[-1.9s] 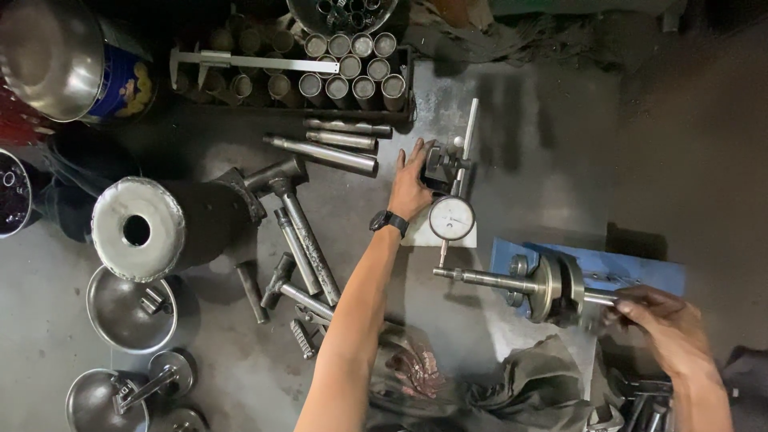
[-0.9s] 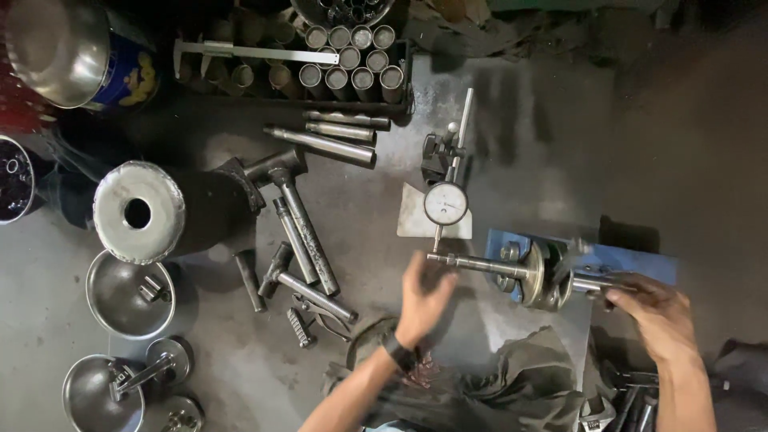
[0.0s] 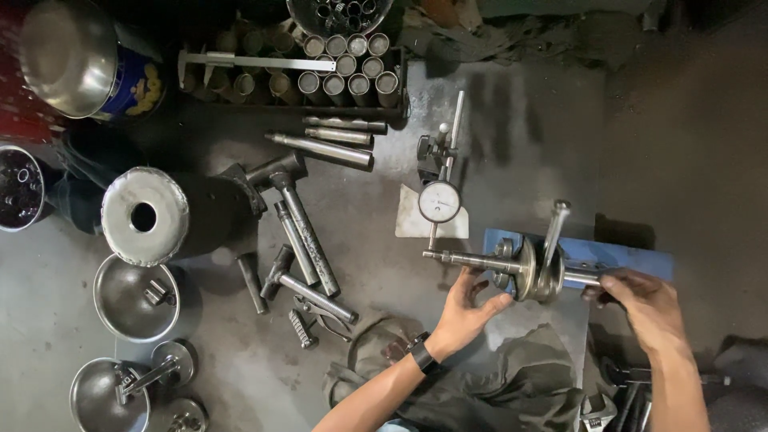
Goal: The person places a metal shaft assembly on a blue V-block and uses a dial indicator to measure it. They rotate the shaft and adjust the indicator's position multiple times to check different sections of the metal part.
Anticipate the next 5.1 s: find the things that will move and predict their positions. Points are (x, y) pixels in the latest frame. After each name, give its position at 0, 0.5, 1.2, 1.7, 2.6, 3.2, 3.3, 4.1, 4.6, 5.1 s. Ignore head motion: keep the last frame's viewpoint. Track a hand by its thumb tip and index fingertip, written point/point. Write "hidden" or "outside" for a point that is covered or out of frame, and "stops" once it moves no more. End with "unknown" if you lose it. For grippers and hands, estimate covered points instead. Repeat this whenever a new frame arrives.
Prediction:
steel crankshaft assembly with connecting rod: (539, 270) (539, 268) (538, 269) (539, 269) (464, 344) (312, 242) (324, 226) (312, 241) (314, 229) (294, 228)
left hand: (506, 300)/(491, 258) (504, 300)/(490, 263) (506, 301)/(492, 259) (506, 299)/(492, 257) (422, 304)/(424, 286) (299, 245)/(306, 238) (309, 233)/(316, 228) (301, 268)/(292, 253) (302, 254)/(308, 231) (294, 320)/(282, 323)
right hand: (607, 282)/(605, 278) (604, 283)/(603, 261) (602, 284)/(604, 279) (600, 286)/(605, 275) unknown

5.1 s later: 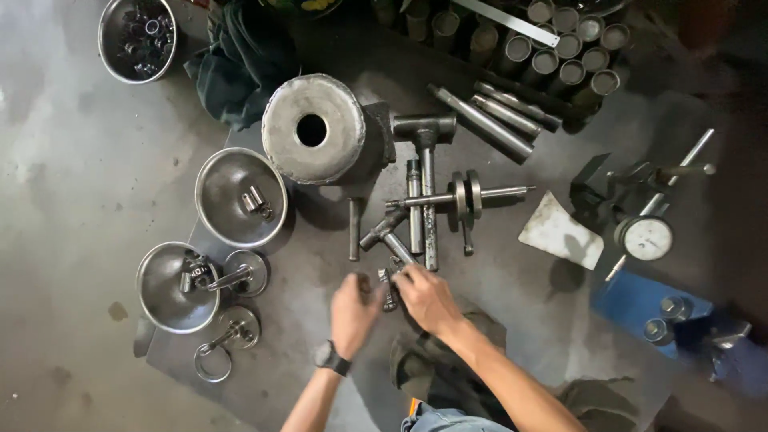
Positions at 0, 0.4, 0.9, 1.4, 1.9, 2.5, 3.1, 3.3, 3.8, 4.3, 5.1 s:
steel crankshaft assembly with connecting rod: (466, 196) (466, 196) (466, 196) (466, 196) (466, 196) (460, 196) (451, 199) (455, 196) (455, 196) (450, 202) outside
tapered steel rod with flared head: (354, 229) (341, 232) (380, 293) (494, 250) (531, 220) (526, 191) (514, 237) (494, 252) (484, 248) (488, 255) (488, 255)
short ribbed steel punch: (386, 290) (317, 262) (356, 297) (362, 308) (418, 182) (469, 195) (459, 195) (424, 208) (359, 262) (362, 275) (362, 275)
left hand: (379, 284)/(364, 282) (342, 259)/(330, 264) (367, 297)/(361, 297) (370, 315)/(359, 300) (427, 188)/(431, 176) (467, 205)/(473, 177) (460, 202)/(459, 184) (441, 216)/(429, 203) (369, 261)/(358, 255) (402, 209)/(413, 207) (717, 362)/(738, 340)
right hand: (401, 286)/(398, 279) (409, 268)/(407, 261) (396, 279)/(388, 277) (481, 257)/(485, 259) (514, 236)/(514, 247) (532, 212)/(516, 219) (501, 248)/(509, 257) (489, 258)/(499, 267) (496, 233)/(504, 227) (484, 204)/(483, 198) outside

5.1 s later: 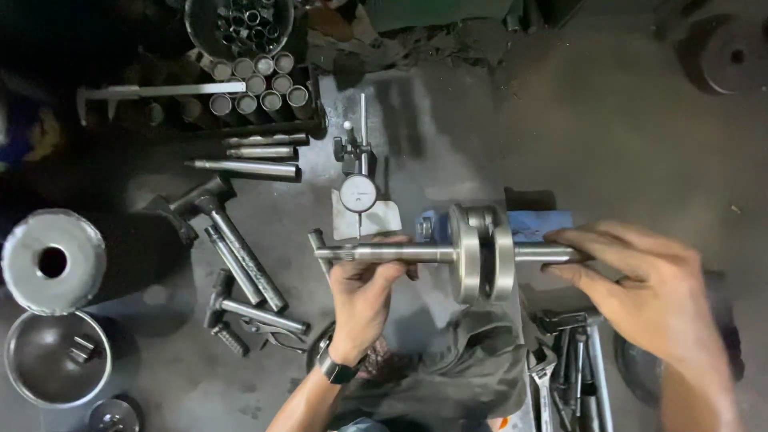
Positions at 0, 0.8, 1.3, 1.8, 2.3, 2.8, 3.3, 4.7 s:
steel crankshaft assembly with connecting rod: (481, 253) (447, 247) (446, 243) (446, 250) stops
left hand: (397, 265)/(400, 242) (399, 261)/(403, 249) (400, 260)/(403, 249) (399, 262)/(402, 249) (402, 263)/(400, 246) (426, 274)/(407, 240) stops
right hand: (557, 269)/(559, 233) (493, 256)/(494, 236) (492, 255)/(491, 235) (510, 249)/(506, 257) (506, 247)/(504, 255) (505, 254)/(501, 249) (515, 244)/(513, 252) (505, 254)/(506, 258)

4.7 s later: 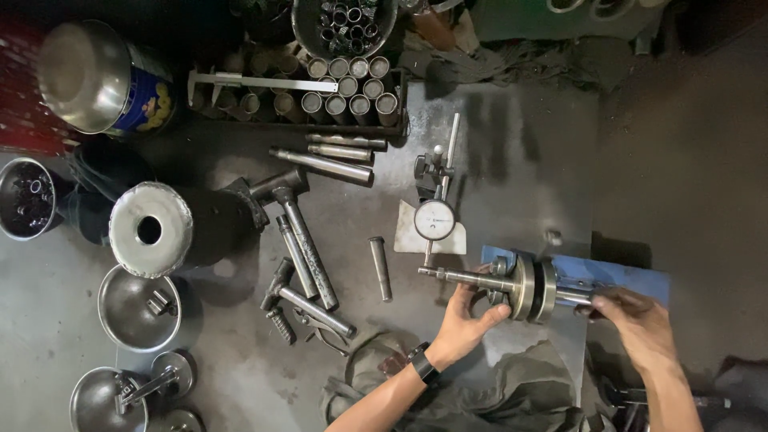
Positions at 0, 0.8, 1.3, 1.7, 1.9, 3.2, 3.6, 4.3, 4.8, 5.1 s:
steel crankshaft assembly with connecting rod: (532, 289) (534, 287) (529, 286) (542, 289) (544, 291) (537, 290) (537, 288) (537, 287) (558, 313) (639, 344)
left hand: (506, 312)/(489, 268) (506, 311)/(490, 266) (428, 233)/(403, 195) (427, 192)/(427, 154) (429, 191)/(428, 153) (429, 281)/(429, 268) (500, 313)/(483, 275) (502, 302)/(493, 274) (490, 282)/(502, 282) (685, 311)/(690, 304)
right hand: (596, 301)/(596, 305) (600, 304)/(604, 300) (617, 285)/(596, 278) (631, 297)/(620, 299) (637, 295)/(623, 306) (616, 298)/(607, 293) (605, 305)/(604, 297) (609, 296)/(595, 284) (616, 343)/(618, 317) (662, 350)/(631, 308)

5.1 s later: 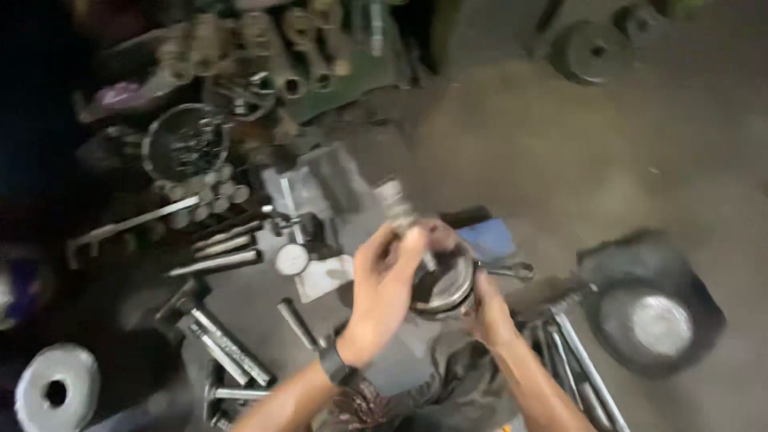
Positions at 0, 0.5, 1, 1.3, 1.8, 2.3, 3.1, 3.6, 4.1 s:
steel crankshaft assembly with connecting rod: (439, 274) (701, 320) (704, 329) (607, 270) (403, 269) (393, 269) (400, 275) stops
left hand: (405, 231)/(419, 226) (431, 259)/(429, 237) (427, 264)/(428, 249) (428, 276)/(430, 253) (344, 292)/(343, 273) (349, 291)/(352, 279) (372, 304)/(355, 281) (379, 304)/(361, 277) (378, 303)/(363, 278)
right hand: (477, 273)/(454, 253) (693, 322)/(739, 316) (694, 331)/(749, 320) (591, 286)/(644, 231) (454, 274)/(445, 247) (425, 268)/(421, 251) (453, 257)/(448, 257) (457, 267)/(456, 265) (460, 257)/(460, 267)

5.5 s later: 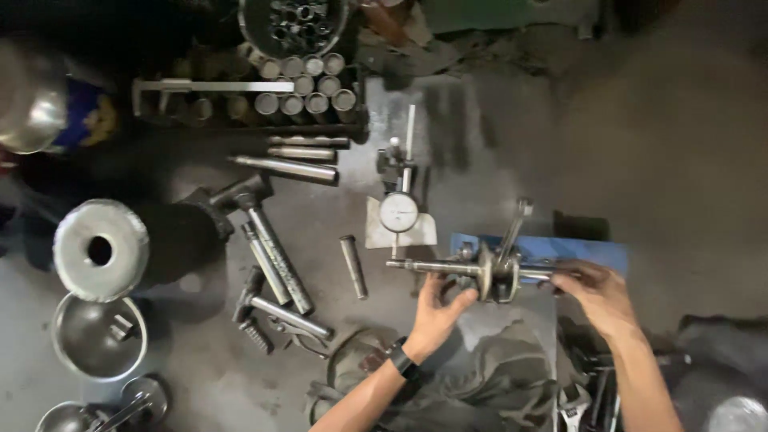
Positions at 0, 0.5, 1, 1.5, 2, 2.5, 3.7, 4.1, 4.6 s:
steel crankshaft assembly with connecting rod: (498, 270) (490, 269) (518, 255) (541, 349) (509, 308) (525, 269) (485, 269) stops
left hand: (472, 294)/(457, 262) (468, 292)/(458, 264) (433, 288)/(428, 264) (495, 248)/(566, 269) (463, 248)/(490, 264) (466, 277)/(465, 258) (446, 280)/(440, 253) (456, 287)/(444, 255) (460, 288)/(447, 254)
right hand: (558, 278)/(556, 273) (556, 248)/(553, 221) (520, 292)/(521, 278) (581, 405)/(551, 375) (583, 337)/(590, 306) (588, 291)/(584, 259) (564, 265)/(562, 248) (566, 265)/(565, 269) (566, 278)/(562, 271)

